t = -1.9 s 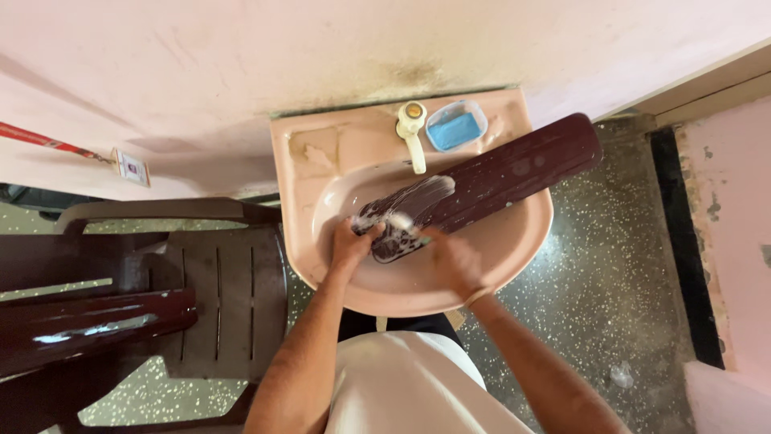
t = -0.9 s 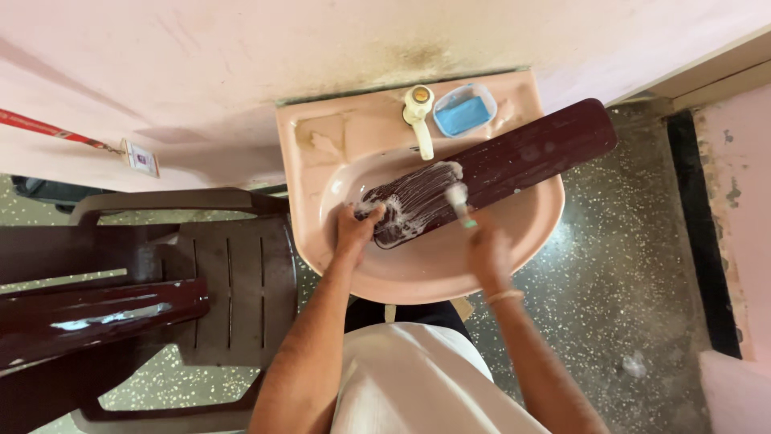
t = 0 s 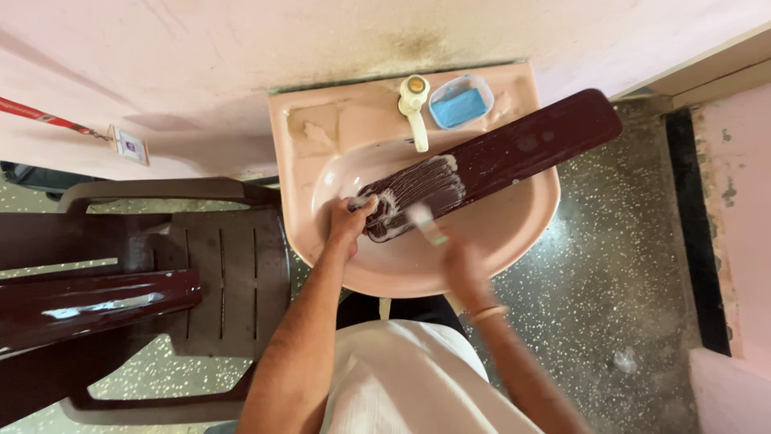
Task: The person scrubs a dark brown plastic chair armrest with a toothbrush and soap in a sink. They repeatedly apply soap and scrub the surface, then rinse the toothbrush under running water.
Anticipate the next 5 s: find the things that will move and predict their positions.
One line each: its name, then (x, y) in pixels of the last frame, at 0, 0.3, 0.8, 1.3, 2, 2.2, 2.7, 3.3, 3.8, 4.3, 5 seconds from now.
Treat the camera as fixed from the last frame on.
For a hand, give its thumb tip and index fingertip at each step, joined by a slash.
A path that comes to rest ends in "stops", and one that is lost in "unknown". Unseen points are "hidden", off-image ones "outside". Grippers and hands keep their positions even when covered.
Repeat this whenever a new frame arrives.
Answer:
white and green toothbrush: (435, 235) (407, 251) (475, 216) (498, 200) (493, 184) (483, 186) (492, 177) (481, 173) (462, 187) (442, 194) (472, 184)
left hand: (376, 200)/(370, 205) (375, 198)/(369, 204) (375, 196)/(369, 201) (377, 194)/(359, 196) (381, 197)/(371, 200) (386, 198)/(375, 199) (401, 214)/(388, 204) (411, 221)/(375, 199) (409, 219)/(380, 207) stops
right hand: (453, 251)/(446, 236) (449, 257)/(446, 249) (480, 234)/(476, 231) (491, 216)/(484, 212) (489, 206)/(481, 198) (489, 203)/(480, 193) (504, 186)/(497, 177) (480, 194)/(466, 182) (462, 199)/(452, 190) (460, 202)/(451, 186) (456, 209)/(453, 190)

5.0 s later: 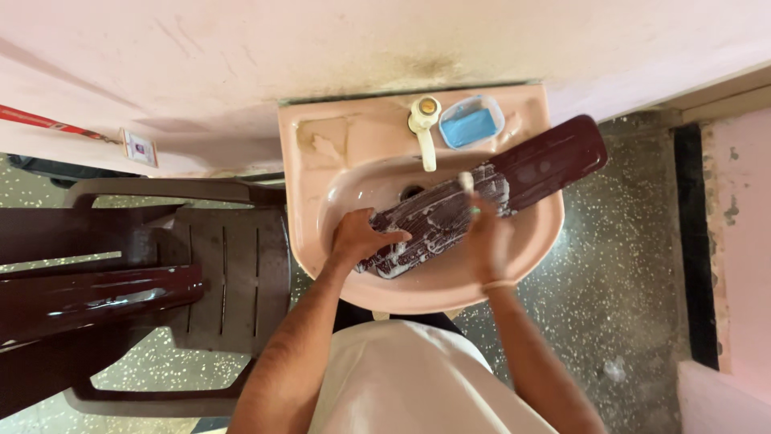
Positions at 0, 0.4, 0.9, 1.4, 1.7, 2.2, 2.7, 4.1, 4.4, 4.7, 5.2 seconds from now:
long dark brown soapy blade-shaped panel: (483, 197) (483, 195) (483, 193) (482, 194) (483, 190) (484, 192) (479, 193) (483, 194) (497, 185) (467, 198) (403, 216)
white and green toothbrush: (473, 205) (475, 203) (417, 234) (429, 230) (439, 218) (469, 205) (465, 207) (497, 216) (466, 226) (461, 222) (452, 215)
left hand: (405, 240)/(380, 226) (405, 238)/(381, 225) (406, 236)/(384, 224) (404, 237)/(376, 223) (403, 235)/(377, 225) (403, 236)/(378, 225) (402, 235)/(373, 218) (423, 213)/(393, 219) (462, 199)/(435, 191) (452, 188)/(419, 200) (390, 205)/(359, 216)
right hand: (456, 230)/(454, 209) (464, 227)/(457, 209) (439, 237)/(428, 222) (446, 236)/(433, 221) (462, 223)/(450, 211) (489, 212)/(476, 203) (486, 211)/(470, 199) (501, 229)/(492, 215) (479, 234)/(467, 229) (476, 232)/(462, 218) (457, 229)/(451, 203)

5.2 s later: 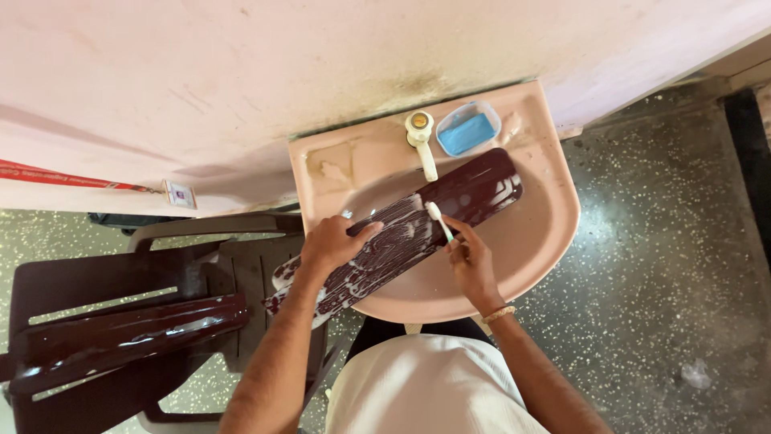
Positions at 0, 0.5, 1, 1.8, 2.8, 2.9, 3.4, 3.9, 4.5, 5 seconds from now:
long dark brown soapy blade-shaped panel: (398, 237) (387, 248) (378, 249) stops
white and green toothbrush: (447, 231) (442, 227) (430, 227) (405, 244) (408, 247) (420, 237) (433, 233) (439, 225) (405, 238) (418, 238)
left hand: (382, 228)/(357, 242) (379, 231)/(350, 228) (399, 244)/(372, 213) (399, 249)/(370, 215) (378, 239)/(376, 215) (369, 225)/(372, 213) stops
right hand: (454, 245)/(445, 220) (452, 240)/(441, 213) (439, 234)/(431, 210) (422, 250)/(413, 236) (412, 254)/(406, 245) (415, 253)/(409, 242) (436, 243)/(427, 232) (435, 241)/(424, 226) (422, 241)/(412, 229) (431, 246)/(420, 232)

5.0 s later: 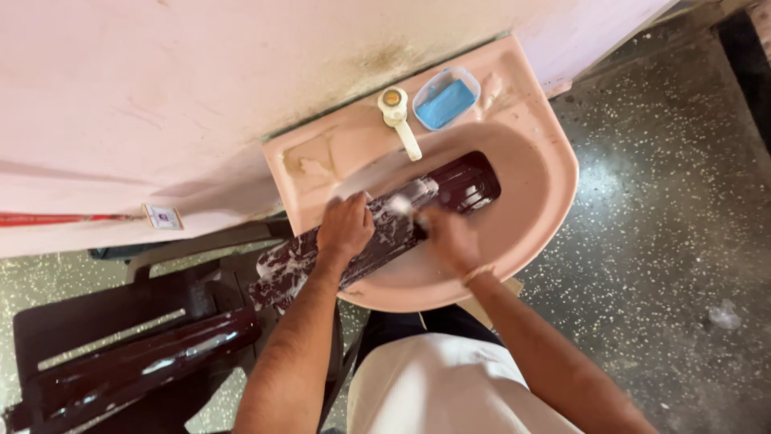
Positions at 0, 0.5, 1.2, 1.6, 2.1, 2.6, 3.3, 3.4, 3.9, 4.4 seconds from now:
white and green toothbrush: (418, 218) (428, 216) (425, 214) (432, 206) (423, 208) (452, 197) (466, 194) (430, 207) (434, 224) (411, 244)
left hand: (367, 209)/(365, 197) (366, 209)/(366, 200) (369, 208)/(363, 205) (373, 207)/(362, 205) (372, 207)/(361, 205) (371, 205)/(361, 204) (372, 203)/(362, 203) (373, 202)/(362, 203) (371, 199)/(363, 216) (371, 199)/(364, 213)
right hand: (433, 225)/(419, 213) (439, 228)/(420, 216) (441, 217)/(428, 201) (451, 220)/(437, 201) (440, 223)/(419, 204) (453, 216)/(437, 197) (462, 210)/(449, 194) (458, 214)/(443, 201) (439, 242)/(428, 224) (438, 246)/(423, 231)

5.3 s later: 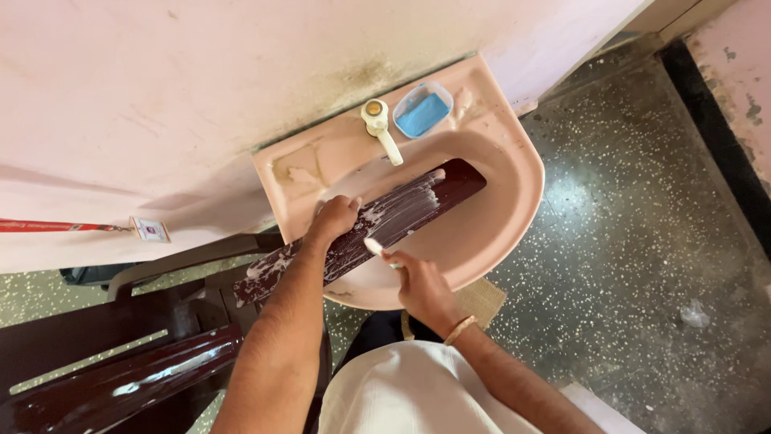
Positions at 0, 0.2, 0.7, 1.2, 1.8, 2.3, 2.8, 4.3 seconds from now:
white and green toothbrush: (392, 262) (448, 227) (403, 253) (369, 275) (408, 242) (409, 245) (440, 231) (458, 202)
right hand: (423, 255)/(406, 246) (442, 252)/(426, 242) (425, 259)/(406, 248) (403, 285)/(381, 266) (419, 258)/(404, 246) (422, 266)/(402, 247) (445, 249)/(427, 231) (457, 208)/(449, 197)

